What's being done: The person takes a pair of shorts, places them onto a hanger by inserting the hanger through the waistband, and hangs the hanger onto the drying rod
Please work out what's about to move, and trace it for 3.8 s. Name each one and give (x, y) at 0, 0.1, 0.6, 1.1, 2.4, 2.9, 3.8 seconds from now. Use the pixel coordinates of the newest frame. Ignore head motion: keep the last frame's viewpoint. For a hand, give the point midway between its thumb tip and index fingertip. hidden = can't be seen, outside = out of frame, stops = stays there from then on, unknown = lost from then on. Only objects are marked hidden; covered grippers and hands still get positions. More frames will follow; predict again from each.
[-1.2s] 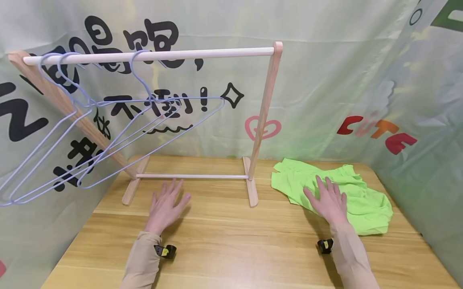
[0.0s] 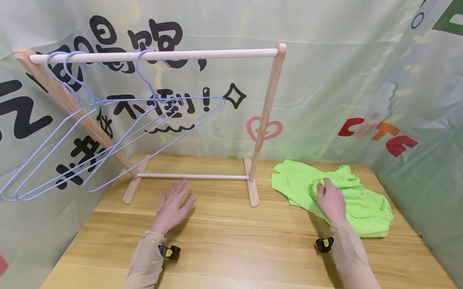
neon green shorts: (346, 197) (346, 199) (316, 202) (305, 207) (284, 219) stops
right hand: (326, 182) (328, 180) (323, 187) (313, 195) (278, 214) (273, 212) (272, 213)

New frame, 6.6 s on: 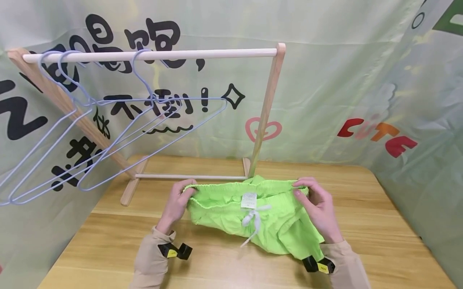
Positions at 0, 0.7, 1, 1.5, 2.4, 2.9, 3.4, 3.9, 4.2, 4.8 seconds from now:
neon green shorts: (258, 217) (250, 215) (249, 219) (251, 220) (249, 221) (249, 220) (251, 218) (251, 221) stops
left hand: (200, 193) (196, 178) (192, 184) (198, 198) (201, 192) (195, 186) (196, 187) (201, 189) (180, 170) (137, 164)
right hand: (298, 191) (290, 192) (291, 195) (298, 200) (291, 196) (297, 195) stops

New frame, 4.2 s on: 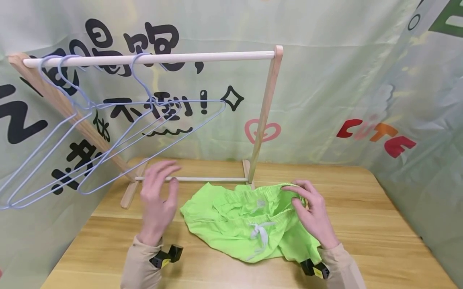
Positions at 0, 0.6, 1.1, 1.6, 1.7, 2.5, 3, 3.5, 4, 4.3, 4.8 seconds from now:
light blue wire hanger: (154, 124) (154, 124) (157, 123) (164, 119) (165, 119) (168, 118) (165, 114) (169, 113) (168, 131) (176, 147) (198, 172)
left hand: (180, 172) (137, 166) (127, 163) (135, 164) (137, 165) (142, 170) (139, 170) (137, 171) (126, 179) (131, 184) (139, 193)

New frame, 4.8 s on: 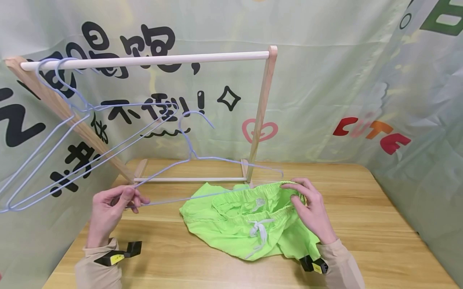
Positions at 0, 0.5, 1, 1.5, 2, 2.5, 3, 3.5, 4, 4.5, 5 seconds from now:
light blue wire hanger: (197, 172) (205, 181) (219, 181) (230, 182) (235, 184) (243, 186) (243, 188) (243, 188) (242, 188) (244, 188) (254, 181)
left hand: (138, 194) (144, 198) (158, 194) (169, 194) (175, 194) (184, 194) (186, 194) (185, 195) (184, 193) (188, 191) (182, 174)

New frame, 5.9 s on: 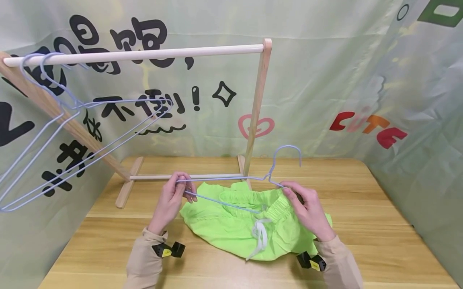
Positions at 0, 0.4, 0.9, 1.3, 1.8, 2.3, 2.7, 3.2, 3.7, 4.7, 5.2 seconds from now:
light blue wire hanger: (263, 186) (269, 184) (271, 183) (273, 182) (274, 181) (278, 179) (282, 177) (282, 178) (280, 179) (270, 189) (262, 189)
left hand: (192, 181) (204, 186) (228, 202) (227, 210) (213, 207) (202, 198) (195, 195) (195, 193) (188, 191) (190, 195) (207, 192)
right hand: (286, 190) (291, 188) (292, 187) (294, 186) (295, 185) (297, 185) (301, 184) (300, 185) (300, 185) (289, 194) (281, 195)

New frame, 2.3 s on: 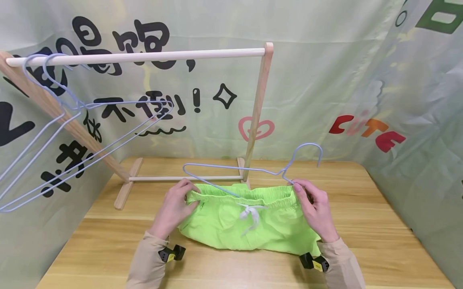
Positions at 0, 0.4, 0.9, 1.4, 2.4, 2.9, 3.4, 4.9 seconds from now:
light blue wire hanger: (278, 181) (282, 179) (282, 180) (280, 181) (270, 191) (262, 191) (264, 189) (245, 183)
left hand: (201, 200) (195, 196) (195, 195) (189, 192) (190, 197) (208, 194) (219, 198) (201, 187)
right hand: (297, 187) (301, 186) (300, 187) (300, 188) (289, 196) (281, 197) (286, 192) (295, 192)

